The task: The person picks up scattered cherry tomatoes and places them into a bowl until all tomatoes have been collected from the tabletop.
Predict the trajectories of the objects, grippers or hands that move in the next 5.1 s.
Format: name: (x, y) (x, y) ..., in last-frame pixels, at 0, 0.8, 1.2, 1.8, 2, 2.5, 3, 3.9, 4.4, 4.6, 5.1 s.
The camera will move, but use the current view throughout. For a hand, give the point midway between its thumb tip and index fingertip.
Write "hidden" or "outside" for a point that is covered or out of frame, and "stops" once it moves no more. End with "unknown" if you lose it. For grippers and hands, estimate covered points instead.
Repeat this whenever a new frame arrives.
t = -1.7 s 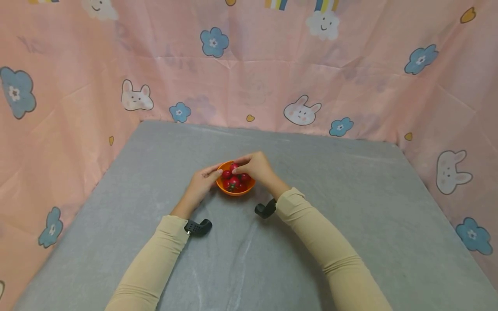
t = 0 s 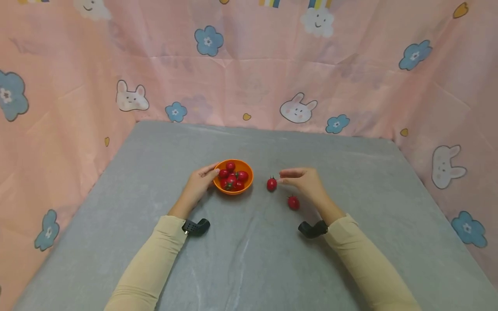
red cherry tomato: (293, 203) (293, 203) (293, 202) (292, 201) (290, 199) (281, 187) (263, 176) (245, 168) (242, 166) stops
right hand: (287, 176) (300, 191) (300, 195) (298, 197) (296, 194) (287, 183) (269, 171) (252, 165) (248, 164) stops

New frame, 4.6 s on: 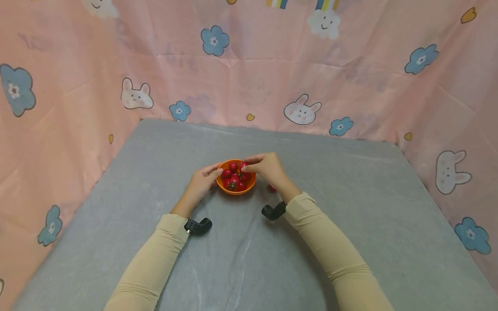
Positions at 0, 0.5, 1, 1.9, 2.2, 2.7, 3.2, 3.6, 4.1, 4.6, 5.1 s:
red cherry tomato: (273, 187) (273, 187) (273, 187) (273, 187) (273, 187) (273, 187) (274, 187) (274, 186) (275, 184) (268, 174) (258, 170)
right hand: (250, 164) (249, 163) (255, 161) (276, 168) (282, 172) (283, 174) (282, 179) (280, 181) (280, 181) (274, 170) (263, 166)

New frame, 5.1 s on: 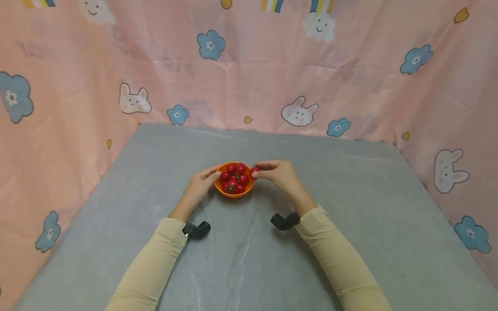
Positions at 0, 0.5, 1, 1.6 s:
red cherry tomato: (255, 172) (249, 173) (247, 175) (245, 177)
right hand: (261, 168) (254, 169) (252, 172) (250, 177)

